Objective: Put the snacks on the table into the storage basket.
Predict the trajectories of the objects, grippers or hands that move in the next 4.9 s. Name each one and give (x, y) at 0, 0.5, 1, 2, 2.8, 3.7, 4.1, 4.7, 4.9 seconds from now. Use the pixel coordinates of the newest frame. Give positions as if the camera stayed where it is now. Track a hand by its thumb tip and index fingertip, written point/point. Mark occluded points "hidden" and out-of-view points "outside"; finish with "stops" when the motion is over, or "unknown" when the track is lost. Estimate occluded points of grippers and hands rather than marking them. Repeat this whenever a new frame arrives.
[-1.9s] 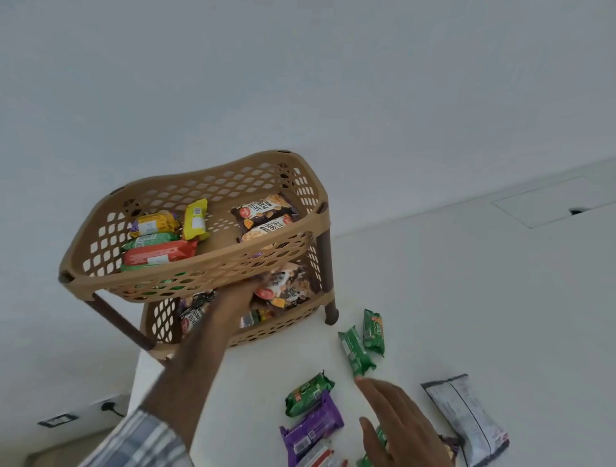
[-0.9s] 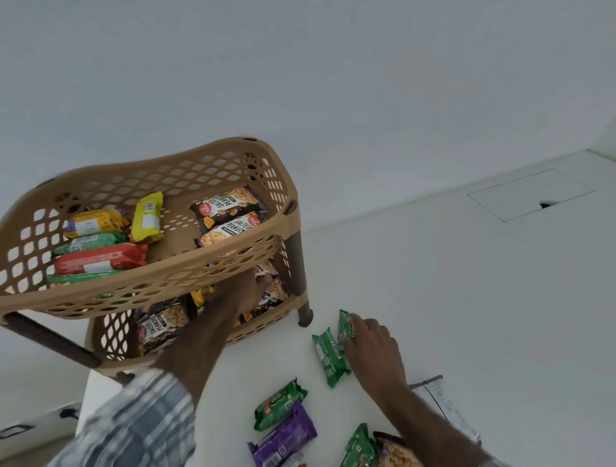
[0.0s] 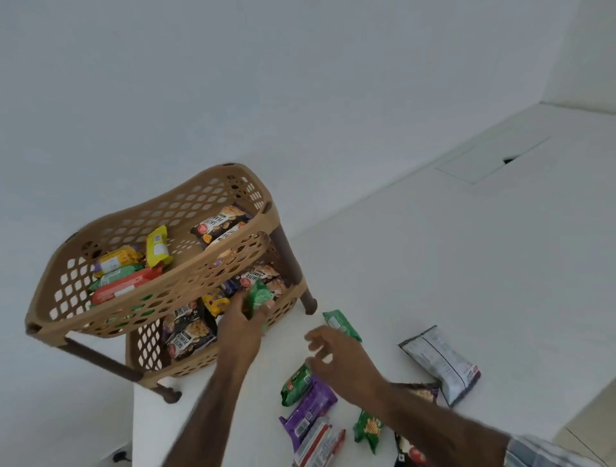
small green biscuit packet: (258, 297) hidden hidden (249, 269) stops
red and white snack packet: (319, 445) (319, 445) (319, 445) (319, 445) (282, 450) (160, 249) (167, 264) (177, 284) (177, 284)
right hand: (306, 359)/(303, 338) (429, 366)/(423, 356) (372, 350)/(362, 346) (331, 409)/(333, 365) outside/(293, 453) (172, 263)/(158, 237) (173, 279)/(171, 279) (285, 394)/(276, 394) (333, 428)/(322, 427)

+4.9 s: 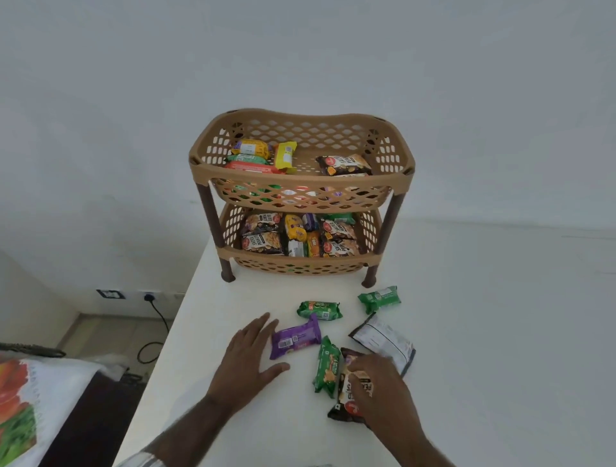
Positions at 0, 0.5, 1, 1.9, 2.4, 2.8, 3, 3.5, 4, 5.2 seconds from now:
dark green biscuit packet: (319, 310) (319, 310) (319, 310) (319, 310) (324, 312) (324, 330) (322, 315) (358, 97) (342, 147) (346, 150)
purple biscuit packet: (295, 338) (306, 328) (278, 252) (302, 165) stops
left hand: (288, 363)/(274, 319) (307, 336)/(311, 338) (254, 287)/(276, 280) (247, 336)/(248, 340) (315, 331)/(318, 298) (321, 340)/(327, 325) (323, 325)/(326, 303) (287, 312)/(281, 307) (224, 266)/(285, 275) (329, 365)/(321, 353)
right hand: (353, 382)/(346, 374) (317, 351)/(327, 331) (258, 267)/(269, 254) (294, 136)/(299, 148) (363, 292)/(357, 293) (339, 347)/(330, 312) (331, 324)/(325, 306) (365, 111)/(358, 89) (347, 140)/(344, 136) (360, 375)/(357, 362)

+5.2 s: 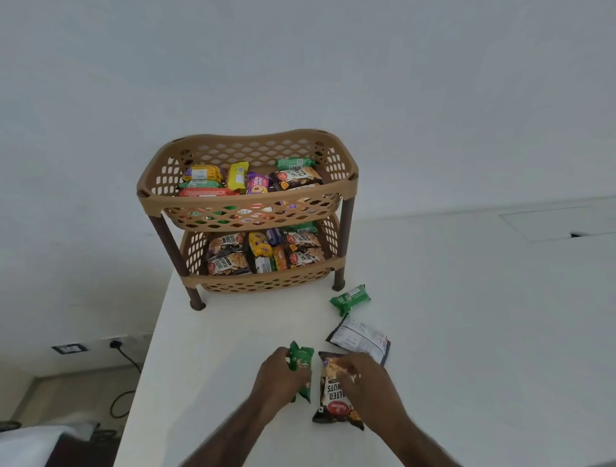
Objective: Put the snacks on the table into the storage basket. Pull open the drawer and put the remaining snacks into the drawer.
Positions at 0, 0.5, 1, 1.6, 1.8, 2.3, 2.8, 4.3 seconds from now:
small green biscuit packet: (350, 299) (350, 299) (350, 299) (350, 299) (350, 299) (350, 299) (358, 305) (316, 319)
long green cookie packet: (301, 368) (292, 242) (273, 205) (258, 173) (254, 165) stops
salted peanuts packet: (337, 390) (337, 390) hidden hidden hidden (345, 390) (337, 384) (279, 373)
salted peanuts packet: (359, 340) (359, 340) (359, 340) (359, 340) (359, 340) (359, 340) (360, 345) (326, 355)
left hand: (308, 372)/(300, 362) (253, 322)/(257, 329) unknown
right hand: (339, 375)/(335, 363) (273, 261)/(287, 257) unknown

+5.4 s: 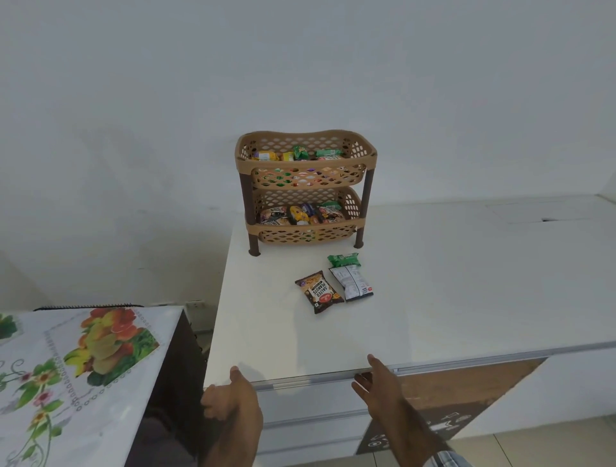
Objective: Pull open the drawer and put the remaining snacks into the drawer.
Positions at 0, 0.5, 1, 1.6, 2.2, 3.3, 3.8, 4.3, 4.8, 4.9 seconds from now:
white drawer: (303, 397) (309, 394) (306, 400) (306, 410) (307, 411) (315, 452) outside outside stops
left hand: (240, 369)/(222, 389) (240, 374)/(252, 378) (238, 382)/(243, 383) (239, 398)/(247, 401) (239, 404)/(245, 406) outside outside outside (282, 350)/(266, 323) (288, 343)/(273, 318)
right hand: (363, 358)/(359, 363) (376, 363)/(369, 362) (375, 366)/(370, 369) (380, 386)/(375, 384) (384, 394)/(375, 388) outside/(403, 465) outside outside (375, 404)/(375, 393) (362, 389)/(363, 376)

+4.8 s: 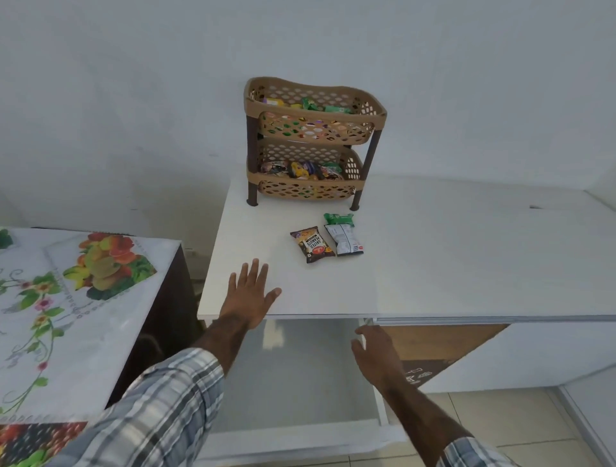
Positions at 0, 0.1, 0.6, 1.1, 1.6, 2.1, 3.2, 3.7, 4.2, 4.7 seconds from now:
salted peanuts packet: (312, 244) (312, 244) (312, 244) (304, 248) (312, 275) (289, 376) (279, 388) stops
salted peanuts packet: (344, 240) (344, 240) (344, 240) (344, 240) (344, 240) (344, 240) (338, 235) (338, 248) (300, 350) (300, 361)
left hand: (276, 287)/(262, 263) (281, 283)/(268, 260) (292, 271)/(281, 262) (309, 249)/(308, 254) (287, 258)/(282, 274) (274, 273)/(262, 255) stops
right hand: (355, 340)/(356, 333) (345, 327)/(347, 318) (318, 251)/(324, 239) (311, 247)/(315, 252) (311, 277)/(318, 271) (293, 377)/(299, 367) (324, 254)/(340, 234) (345, 258)/(348, 242) (314, 351)/(313, 342) (312, 372)/(311, 362)

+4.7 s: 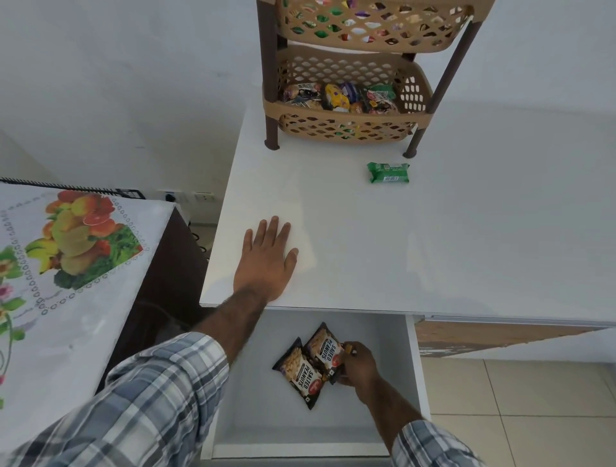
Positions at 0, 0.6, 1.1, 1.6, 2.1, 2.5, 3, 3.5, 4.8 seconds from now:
small green biscuit packet: (388, 172) (388, 172) (379, 177) (334, 229) (287, 324) (280, 335) (289, 343) (281, 408) (281, 408)
white drawer: (313, 460) (313, 460) (313, 460) (313, 460) (313, 460) (313, 460) (313, 460) outside outside
left hand: (292, 248)/(284, 222) (293, 248)/(284, 221) (292, 248)/(284, 221) (299, 251)/(291, 231) (303, 340)/(294, 310) (279, 348)/(274, 324) (289, 360)/(286, 335) (284, 428)/(271, 372) (282, 393)/(265, 344)
right hand: (341, 364)/(341, 351) (359, 197)/(352, 186) (389, 192)/(391, 172) (326, 238)/(339, 229) (296, 315)/(292, 314) (319, 402)/(328, 360) (321, 415)/(334, 374) (323, 409)/(337, 367) (338, 385)/(352, 345)

